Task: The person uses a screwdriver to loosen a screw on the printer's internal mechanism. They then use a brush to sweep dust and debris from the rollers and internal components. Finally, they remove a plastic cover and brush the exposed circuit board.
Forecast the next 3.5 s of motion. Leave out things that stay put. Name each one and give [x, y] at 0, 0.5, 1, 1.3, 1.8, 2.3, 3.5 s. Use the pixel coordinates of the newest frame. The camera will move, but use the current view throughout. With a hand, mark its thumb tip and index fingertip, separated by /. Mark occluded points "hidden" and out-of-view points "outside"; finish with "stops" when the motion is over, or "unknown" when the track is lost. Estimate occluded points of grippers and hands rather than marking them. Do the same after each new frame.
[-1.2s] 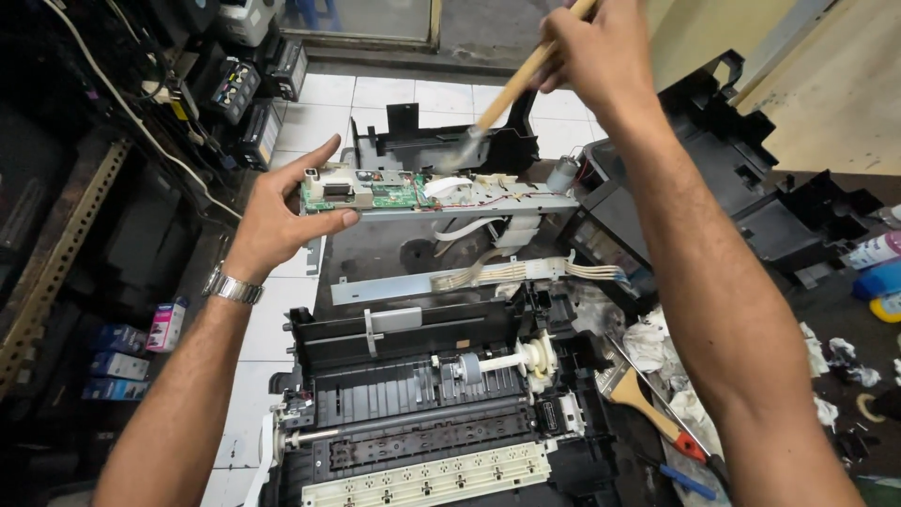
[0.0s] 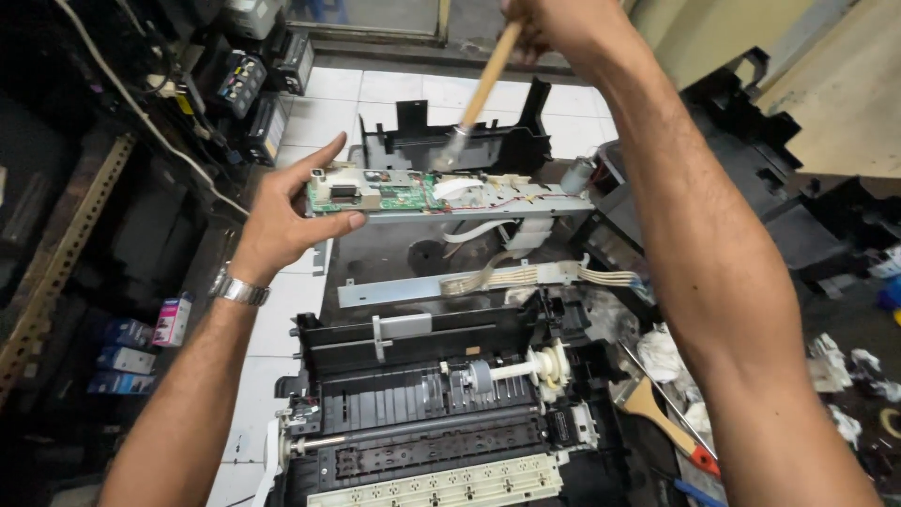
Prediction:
long wooden-handled brush: [487, 82] [469, 85] [586, 88] [526, 153] [506, 171] [494, 161] [566, 220]
metal printer frame with green circuit board: [450, 200] [442, 201] [445, 198] [445, 193] [446, 186] [427, 177] [486, 198]
left hand: [360, 216]/[343, 137] [360, 219]/[338, 139] [355, 213]/[336, 133] [351, 205]/[332, 131] [350, 183]/[347, 134] [318, 168]/[301, 77] [449, 130]/[451, 140]
right hand: outside/[513, 22] [467, 1]/[466, 18] [525, 12]/[521, 24] [503, 215]/[507, 171] [490, 220]/[477, 173] [477, 214]/[471, 151] [453, 191]/[513, 188]

